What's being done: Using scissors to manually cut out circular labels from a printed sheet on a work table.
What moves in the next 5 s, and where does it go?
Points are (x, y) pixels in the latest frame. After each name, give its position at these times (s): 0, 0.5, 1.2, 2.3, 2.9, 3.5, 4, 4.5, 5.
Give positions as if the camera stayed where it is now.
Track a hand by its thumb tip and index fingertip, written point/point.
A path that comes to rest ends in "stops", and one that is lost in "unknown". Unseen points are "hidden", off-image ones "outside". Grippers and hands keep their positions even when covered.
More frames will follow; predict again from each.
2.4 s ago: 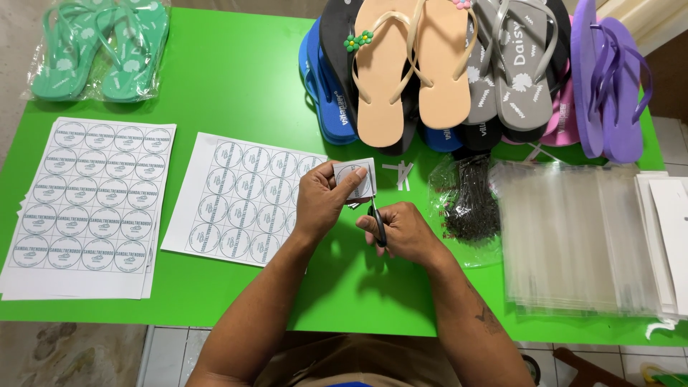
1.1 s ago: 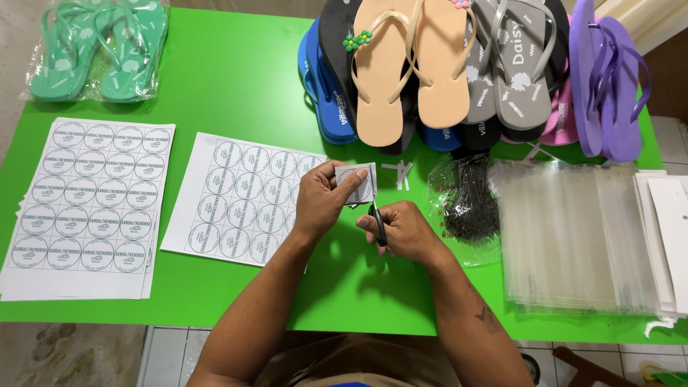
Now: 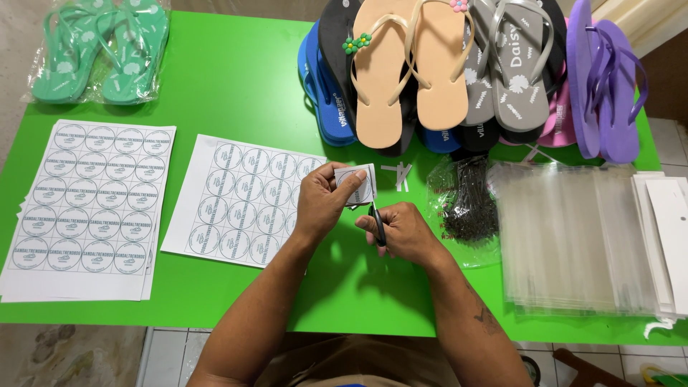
black-handled scissors: (375, 210) (374, 210) (376, 209) (392, 193) (427, 184) (422, 187) (422, 186) (395, 192) (372, 212)
square printed paper label: (355, 184) (353, 185) (355, 188) (362, 187) (366, 190) (371, 178) (370, 178) (349, 163) (354, 166)
left hand: (365, 174)/(360, 173) (362, 172)/(358, 171) (365, 177)/(360, 175) (380, 176)/(375, 177) (382, 195)/(372, 181) (374, 180)/(368, 169) (374, 185)/(367, 189) (356, 165)/(352, 167) (360, 168)/(355, 174)
right hand: (356, 218)/(371, 244) (354, 217)/(369, 244) (357, 216)/(370, 239) (369, 189)/(375, 225) (388, 180)/(401, 171) (385, 188)/(404, 174) (386, 187)/(404, 173) (385, 189)/(366, 205) (357, 219)/(358, 238)

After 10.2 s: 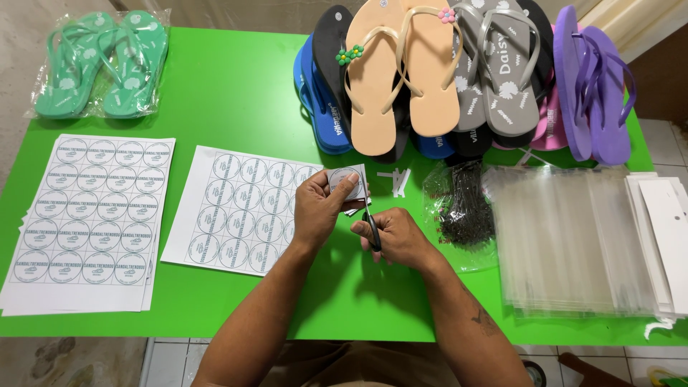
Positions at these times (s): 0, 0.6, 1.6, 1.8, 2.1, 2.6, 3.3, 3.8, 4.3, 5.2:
black-handled scissors: (370, 216) (369, 216) (370, 216) (371, 215) (371, 215) (371, 214) (372, 214) (373, 211) (421, 187) (421, 185)
right hand: (350, 223)/(365, 250) (349, 224)/(365, 250) (350, 223)/(366, 248) (351, 223)/(366, 248) (350, 223)/(366, 248) (351, 223)/(366, 248) (351, 222)/(367, 248) (351, 215)/(367, 244) (408, 173)/(385, 191) (389, 179)/(410, 176)

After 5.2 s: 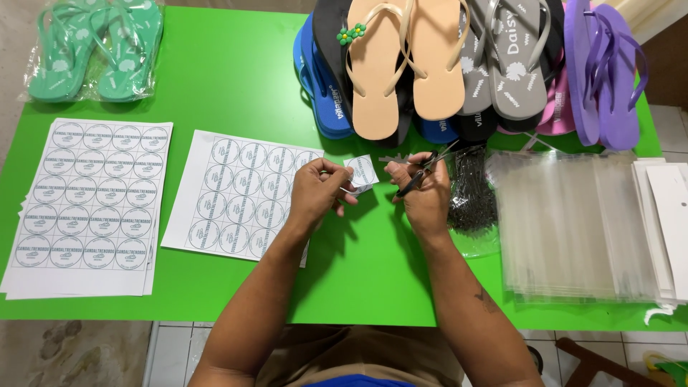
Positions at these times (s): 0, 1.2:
black-handled scissors: (424, 169) (397, 179)
left hand: (351, 171)/(347, 176) (351, 182)/(325, 165)
right hand: (391, 164)/(412, 160) (368, 185)/(384, 175)

